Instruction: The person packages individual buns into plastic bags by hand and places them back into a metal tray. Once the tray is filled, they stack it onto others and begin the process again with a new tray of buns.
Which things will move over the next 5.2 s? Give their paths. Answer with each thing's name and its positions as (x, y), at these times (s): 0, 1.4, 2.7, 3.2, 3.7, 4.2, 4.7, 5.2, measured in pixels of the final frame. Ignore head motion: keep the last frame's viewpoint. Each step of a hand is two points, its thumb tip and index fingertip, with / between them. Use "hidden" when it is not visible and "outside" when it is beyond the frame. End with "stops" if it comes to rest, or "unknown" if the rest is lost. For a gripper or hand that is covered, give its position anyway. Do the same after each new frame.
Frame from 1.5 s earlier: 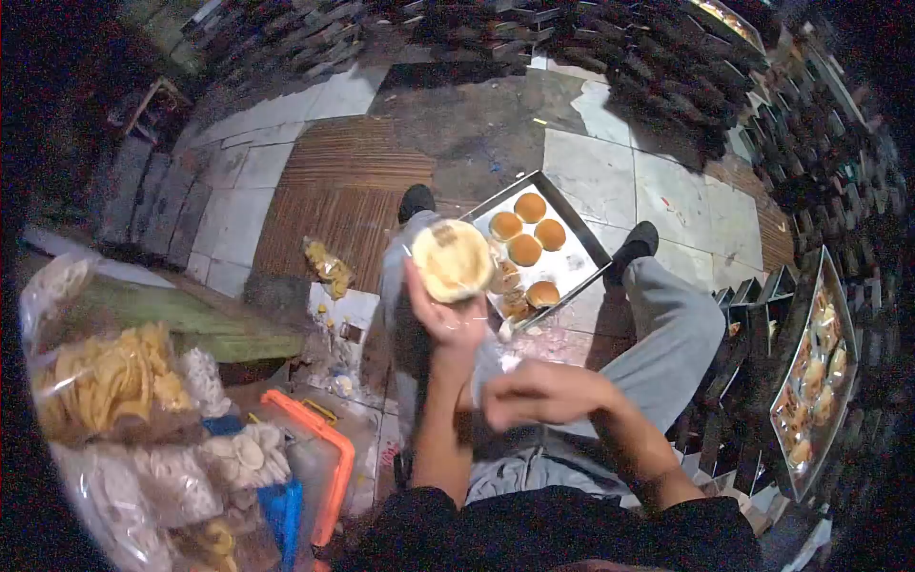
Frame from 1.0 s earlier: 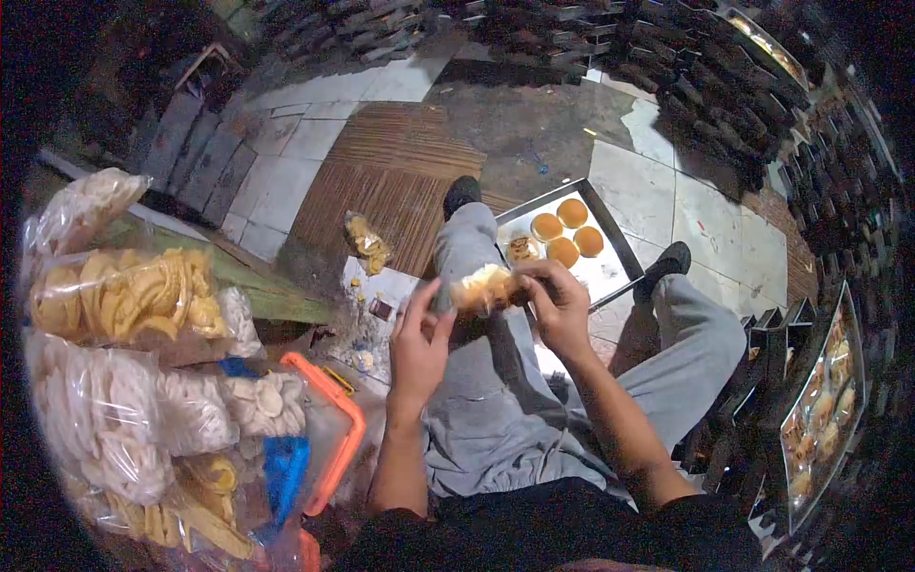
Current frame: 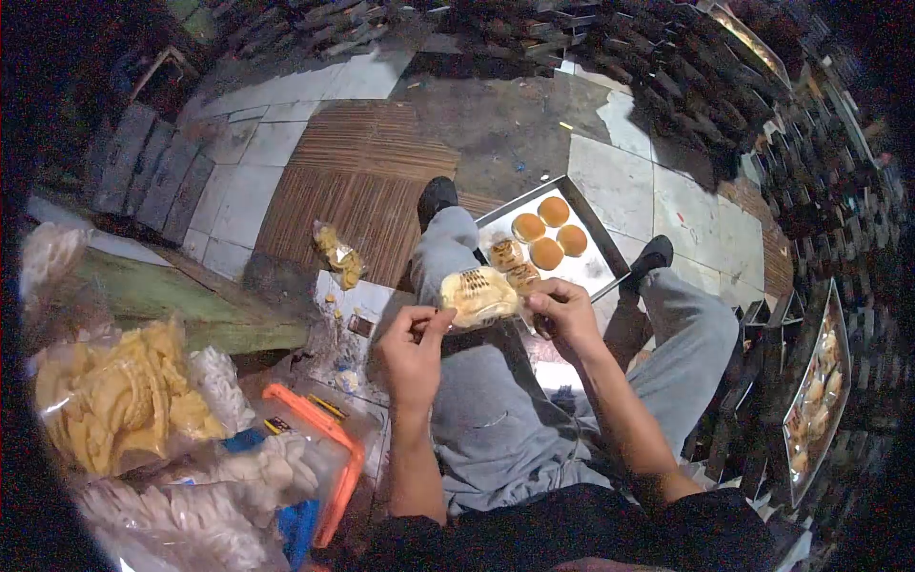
bun in clear plastic bag: (479, 296) (593, 266) stops
round golden bun: (565, 299) (565, 299) (565, 299) (565, 299) (556, 300) (577, 268) (550, 266) (549, 252)
clear printed plastic bag: hidden hidden (570, 314) (533, 247) (407, 234) (454, 219) (516, 243) (544, 254)
left hand: (448, 307)/(440, 311) (384, 400)/(373, 387) (592, 343)/(614, 320) (537, 227)/(543, 231) (421, 187)/(441, 182) (453, 199)/(472, 185) (515, 243)/(543, 228) (522, 251)/(548, 237)
right hand: (530, 296)/(529, 300) (607, 297)/(613, 304) (590, 379)/(604, 327) (535, 300)/(555, 231) (561, 283)/(575, 292) (603, 270)/(584, 257) (574, 323)/(569, 282) (549, 323)/(548, 318)

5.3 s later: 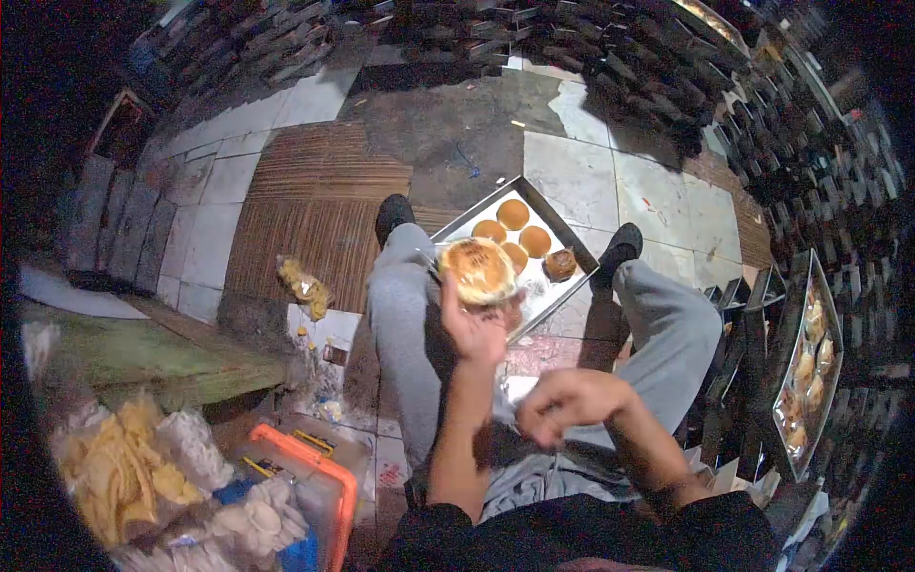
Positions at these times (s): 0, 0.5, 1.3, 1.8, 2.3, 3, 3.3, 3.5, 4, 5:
round golden bun: (478, 270) (444, 337) (414, 320) (479, 331) (535, 291) stops
clear printed plastic bag: (475, 270) (440, 331) (413, 319) (478, 331) (535, 291) stops
clear printed plastic bag: hidden hidden hidden hidden hidden (574, 367) (574, 376) (561, 375) (548, 322) (376, 245)
left hand: (446, 275)/(480, 253) (420, 362)/(409, 345) (393, 348)/(384, 363) (500, 399)/(494, 362) (357, 388)/(339, 375) (555, 372)/(551, 360) (558, 365)/(565, 351) (548, 372)/(568, 352) (528, 360)/(554, 332) (360, 245)/(368, 231)
right hand: (524, 400)/(521, 395) (493, 329)/(490, 323) (467, 307)/(468, 318) (502, 317)/(494, 314) (534, 366)/(545, 362) (605, 356)/(608, 345) (588, 405)/(583, 372) (568, 408)/(568, 367) (552, 380)/(564, 328) (480, 267)/(481, 258)

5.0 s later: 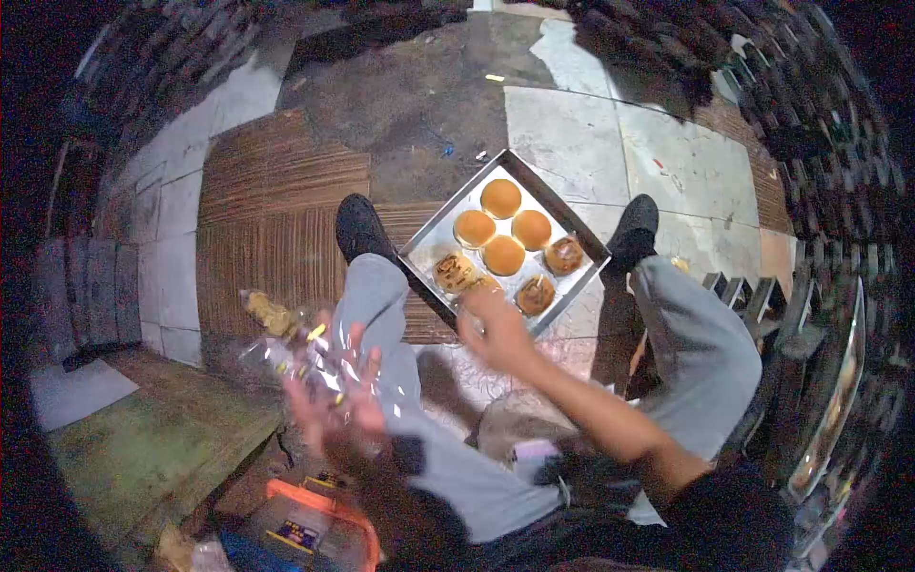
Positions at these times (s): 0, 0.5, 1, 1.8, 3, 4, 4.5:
round golden bun: (500, 199) (501, 207) (534, 413) (491, 332) (442, 453) (437, 419) (416, 404)
clear printed plastic bag: (315, 365) (286, 393) (362, 285) (482, 284) (442, 399) (437, 390) (415, 391)
left hand: (293, 378)/(301, 340) (299, 362)/(325, 321) (321, 393)/(341, 344) (480, 386)/(487, 349) (427, 551)/(415, 555) (395, 550)/(386, 548) (408, 517)/(407, 515)
right hand: (466, 324)/(465, 308) (498, 201)/(512, 197) (575, 477)/(536, 408) (506, 452)/(493, 412) (475, 550)/(465, 540) (499, 498)/(500, 487) (461, 439)/(461, 450)

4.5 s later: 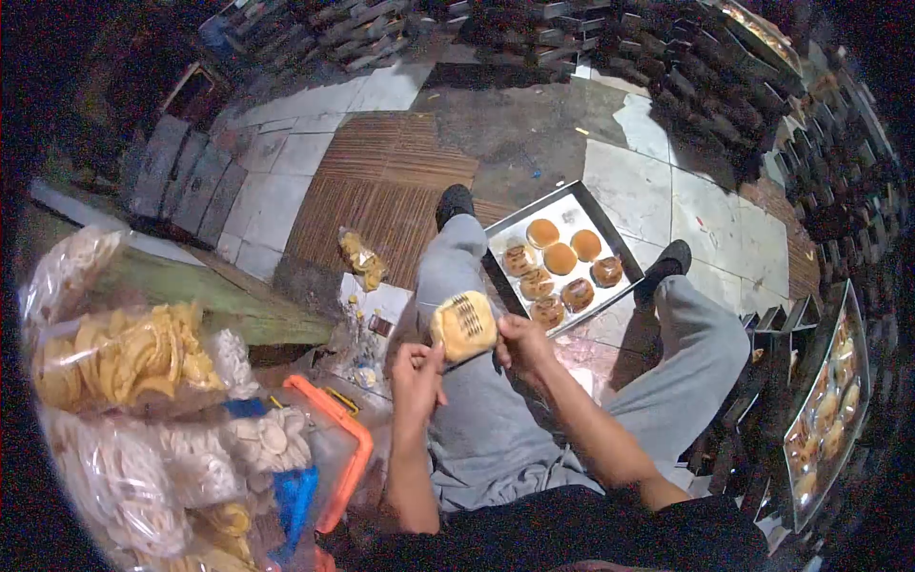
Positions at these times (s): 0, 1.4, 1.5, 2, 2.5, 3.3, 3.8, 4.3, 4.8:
round golden bun: (463, 326) (566, 217) stops
round golden bun: (585, 245) (585, 245) (585, 245) (585, 245) (585, 245) (583, 252) (612, 243) (520, 266) (537, 256)
clear printed plastic bag: (463, 326) (566, 217) stops
clear printed plastic bag: hidden hidden hidden (565, 361) (569, 311) (427, 245) (456, 244) (499, 246) (537, 258)
left hand: (439, 350)/(436, 357) (552, 373)/(545, 368) (554, 372)/(549, 364) (575, 390)/(574, 377) (597, 349)/(617, 309) (429, 205)/(450, 204) (455, 202)/(465, 197) (477, 244)/(508, 236) (504, 249)/(527, 240)
right hand: (499, 320)/(496, 331) (555, 403)/(560, 384) (557, 400)/(561, 386) (594, 377)/(598, 364) (567, 364)/(586, 297) (589, 232)/(598, 236) (633, 241)/(615, 231) (530, 313)/(524, 278) (527, 309)/(529, 302)

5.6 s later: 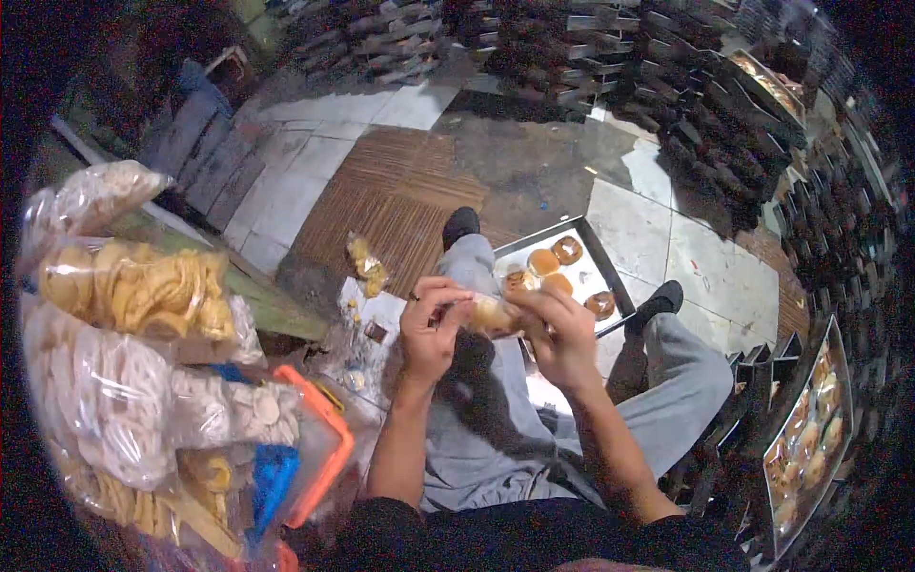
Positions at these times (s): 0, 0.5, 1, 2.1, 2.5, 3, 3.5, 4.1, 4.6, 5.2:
round golden bun: (490, 315) (506, 320) (500, 326) (587, 275) stops
round golden bun: (556, 285) (556, 285) (556, 285) (556, 285) (556, 285) (556, 285) (556, 285) (552, 289) (575, 289) (518, 299)
clear printed plastic bag: (490, 312) (510, 320) (502, 325) (587, 275) stops
clear printed plastic bag: hidden hidden hidden hidden hidden (569, 363) (547, 268) (463, 233) (490, 233) (515, 270)
left hand: (466, 302)/(463, 289) (463, 263)/(456, 265) (465, 260)/(455, 262) (560, 316)/(547, 313) (556, 386)/(546, 379) (562, 358)/(566, 346) (529, 271)/(533, 271) (456, 221)/(478, 229) (482, 227)/(488, 222) (483, 257)/(522, 249)
right hand: (514, 311)/(515, 298) (528, 268)/(527, 270) (515, 263)/(517, 268) (574, 328)/(583, 330) (546, 400)/(551, 386) (591, 380)/(595, 370) (510, 333)/(540, 276) (564, 272)/(570, 283) (592, 289)/(596, 281) (534, 332)/(523, 289)

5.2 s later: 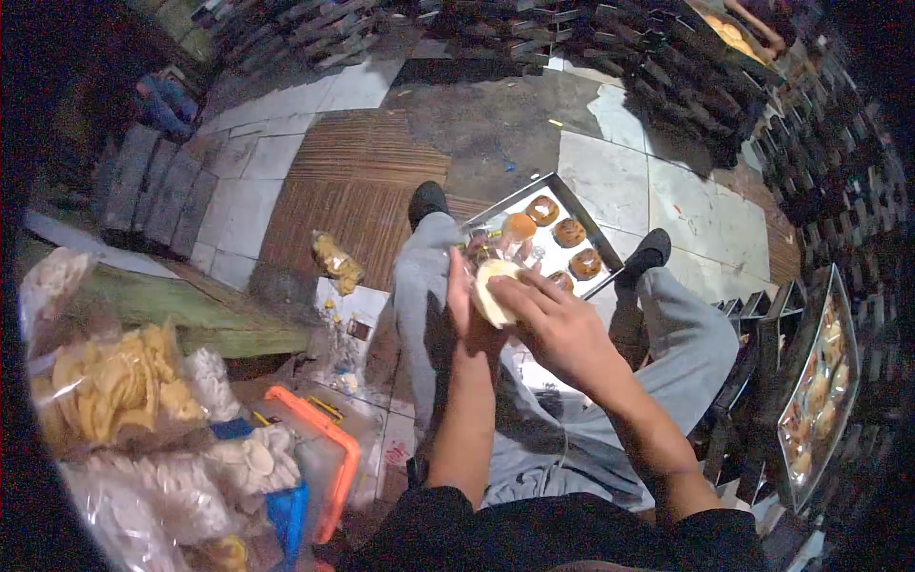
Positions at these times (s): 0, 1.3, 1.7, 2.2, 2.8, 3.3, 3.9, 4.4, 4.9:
round golden bun: (497, 290) (441, 267) (424, 292) (449, 324) (452, 297) (479, 332) (491, 322) (535, 254) (535, 254)
clear printed plastic bag: (489, 257) (432, 260) (423, 285) (453, 324) (454, 298) (475, 327) (491, 323) (535, 254) (535, 254)
left hand: (450, 249)/(493, 232) (407, 278)/(446, 247) (378, 299)/(424, 268) (414, 311)/(410, 300) (400, 282)/(392, 289) (434, 283)/(418, 291) (494, 342)/(491, 310) (531, 379)/(530, 365) (546, 379)/(550, 367)
right hand: (521, 330)/(502, 286) (511, 428)/(508, 424) (506, 355)/(499, 333) (465, 311)/(463, 300) (491, 254)/(494, 260) (495, 257)/(496, 264) (520, 287)/(499, 293) (550, 326)/(556, 323) (590, 368)/(585, 353)

